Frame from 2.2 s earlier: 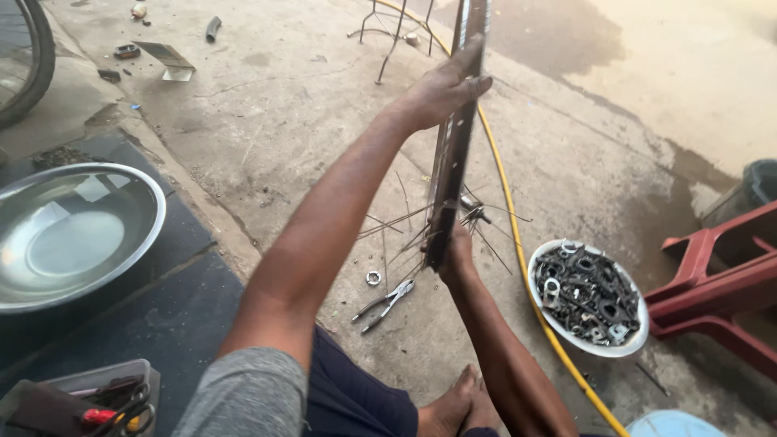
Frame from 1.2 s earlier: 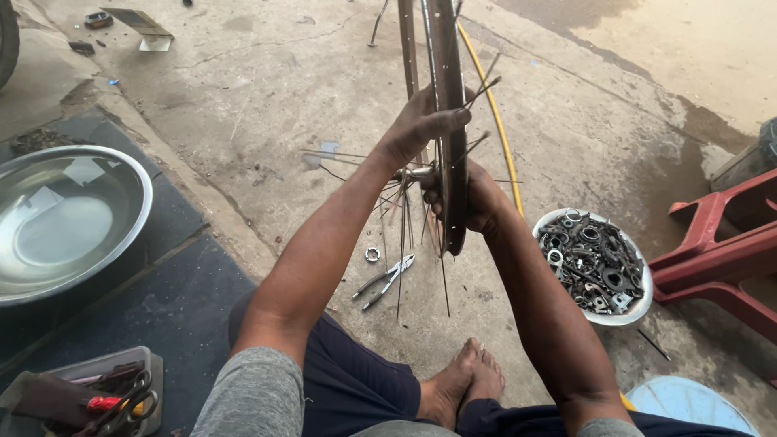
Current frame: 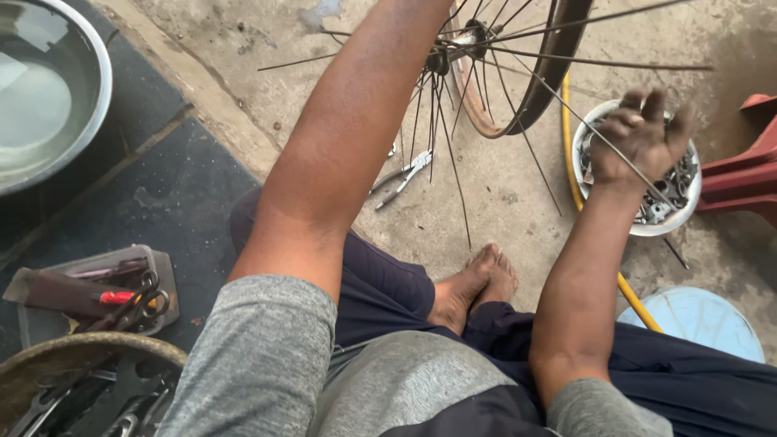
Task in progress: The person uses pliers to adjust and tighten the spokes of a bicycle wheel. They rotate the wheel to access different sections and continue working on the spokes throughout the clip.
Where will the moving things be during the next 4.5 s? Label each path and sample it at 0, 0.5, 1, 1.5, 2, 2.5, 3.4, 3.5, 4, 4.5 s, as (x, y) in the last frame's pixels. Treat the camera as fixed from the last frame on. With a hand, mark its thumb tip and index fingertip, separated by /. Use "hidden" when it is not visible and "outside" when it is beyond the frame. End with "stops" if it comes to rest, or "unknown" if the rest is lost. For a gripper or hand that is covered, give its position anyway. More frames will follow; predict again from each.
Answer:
bicycle wheel rim with hub and loose spokes: hidden hidden (497, 19) outside outside outside outside stops
metal pliers: (404, 176) (404, 176) (409, 201) (445, 200) (507, 196) (657, 122) outside outside outside outside
right hand: (690, 112)/(658, 101) (432, 195)/(439, 177) (432, 208)/(427, 195) (440, 220)/(457, 212) (504, 182)/(503, 183) (659, 128)/(630, 112) (764, 52)/outside (724, 66)/outside (700, 86)/outside (674, 80)/outside

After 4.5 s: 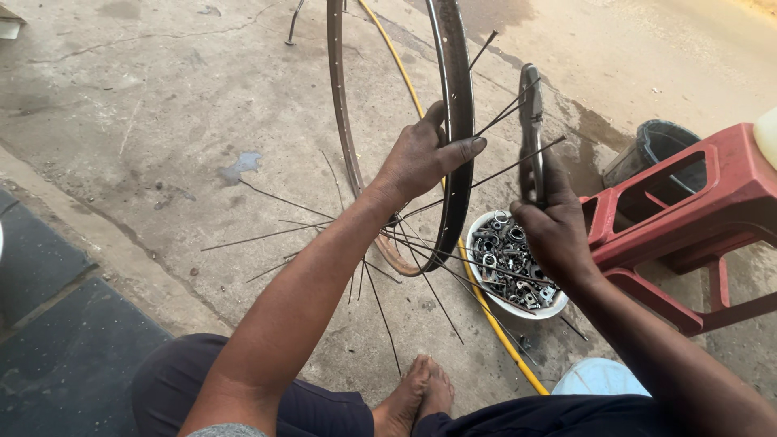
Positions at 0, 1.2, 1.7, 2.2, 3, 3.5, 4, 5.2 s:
bicycle wheel rim with hub and loose spokes: (401, 134) (401, 135) (402, 133) (407, 135) (408, 135) (397, 135) (388, 112) (328, 108)
metal pliers: (531, 131) (537, 126) (548, 131) (558, 125) (557, 131) (546, 134) (507, 145) (490, 141)
left hand: (484, 143)/(456, 118) (485, 142)/(445, 106) (488, 140)/(456, 111) (495, 146)/(458, 111) (500, 145)/(468, 118) (488, 145)/(467, 126) (446, 135)/(440, 121) (423, 115)/(399, 105)
right hand: (517, 209)/(537, 143) (522, 197)/(542, 142) (531, 200)/(551, 147) (535, 198)/(557, 148) (534, 192)/(553, 163) (536, 214)/(525, 182) (522, 211)/(483, 184) (501, 183)/(461, 174)

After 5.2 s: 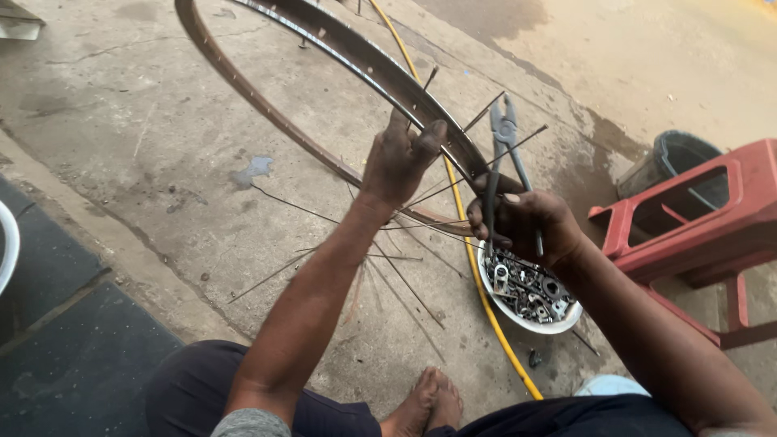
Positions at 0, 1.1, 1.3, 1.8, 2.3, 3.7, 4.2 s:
bicycle wheel rim with hub and loose spokes: (346, 115) (400, 106) (415, 137) (426, 149) (426, 149) (429, 154) (429, 158)
metal pliers: (506, 155) (563, 227) (560, 186) (530, 154) (537, 149) (529, 147) (523, 155)
left hand: (441, 126)/(416, 115) (428, 95)/(430, 105) (458, 123)/(455, 130) (474, 153)/(473, 126) (480, 163)/(475, 134) (484, 170)/(481, 140) (482, 170)/(484, 139)
right hand: (516, 198)/(475, 186) (564, 257)/(568, 243) (556, 229)/(564, 199) (535, 192)/(556, 133) (539, 189)/(562, 130) (516, 199)/(523, 175) (510, 216)/(514, 189)

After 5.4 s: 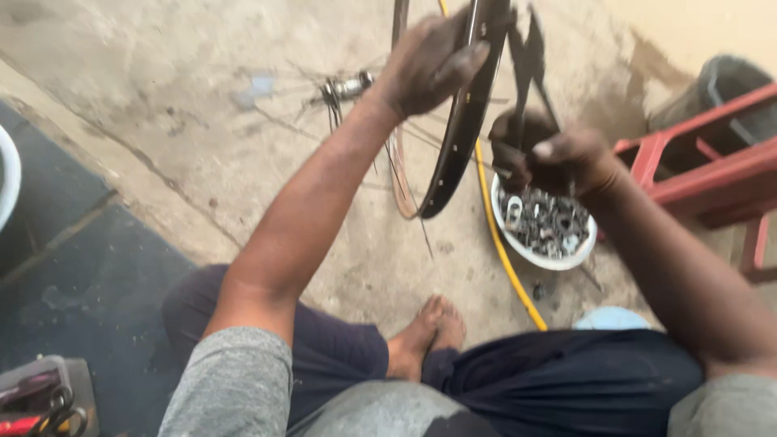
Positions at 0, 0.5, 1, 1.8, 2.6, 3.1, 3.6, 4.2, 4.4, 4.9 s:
bicycle wheel rim with hub and loose spokes: (439, 85) (426, 57) (409, 30) (402, 14) (385, 12) (407, 36) (492, 14) (502, 43) (498, 43) (517, 54)
metal pliers: (531, 79) (540, 169) (502, 246) (534, 271) stops
left hand: (478, 51)/(494, 21) (481, 27)/(480, 27) outside outside/(495, 5) outside unknown
right hand: (545, 153)/(500, 142) (549, 200)/(552, 200) (531, 236)/(513, 228) (555, 109)/(549, 96) outside/(548, 7) (504, 70)/(531, 45) outside outside outside outside

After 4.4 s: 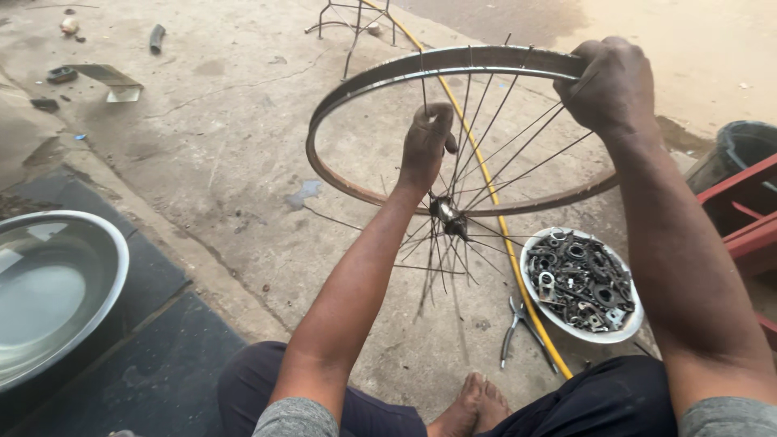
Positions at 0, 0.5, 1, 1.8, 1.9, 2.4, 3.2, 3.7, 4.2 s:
bicycle wheel rim with hub and loose spokes: (467, 136) (491, 141) (498, 139) (470, 157) (470, 155) (466, 152) (477, 158) stops
left hand: (448, 110)/(450, 107) (456, 132)/(446, 126) (472, 131)/(449, 105) (461, 110)/(466, 105) (467, 117)/(454, 101) (472, 142)/(486, 140) (462, 127)/(472, 117) (447, 128)/(462, 123) (447, 137)/(453, 139)
right hand: (558, 76)/(573, 66) (575, 84)/(599, 83) (571, 87)/(605, 80) (528, 105)/(543, 98) (530, 99)/(545, 90) (528, 99)/(537, 97) (528, 107)/(556, 93) (521, 94)/(548, 88) (516, 94)/(542, 86)

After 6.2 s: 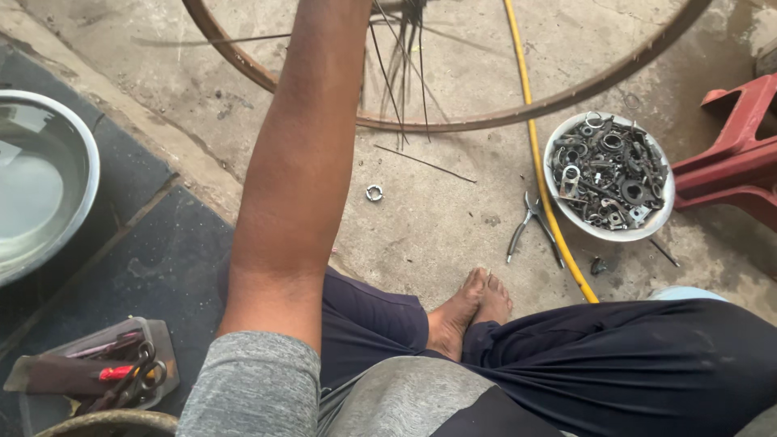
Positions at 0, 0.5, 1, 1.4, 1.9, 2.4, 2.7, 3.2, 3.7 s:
metal pliers: (533, 226) (533, 226) (507, 229) (504, 238) (506, 242) (555, 137) (622, 7) hidden hidden
right hand: (575, 42)/(580, 36) (540, 204)/(538, 211) (488, 240)/(518, 240) (475, 254)/(487, 266) (497, 234)/(490, 248) (566, 157)/(538, 149) (604, 85)/(610, 29) outside outside

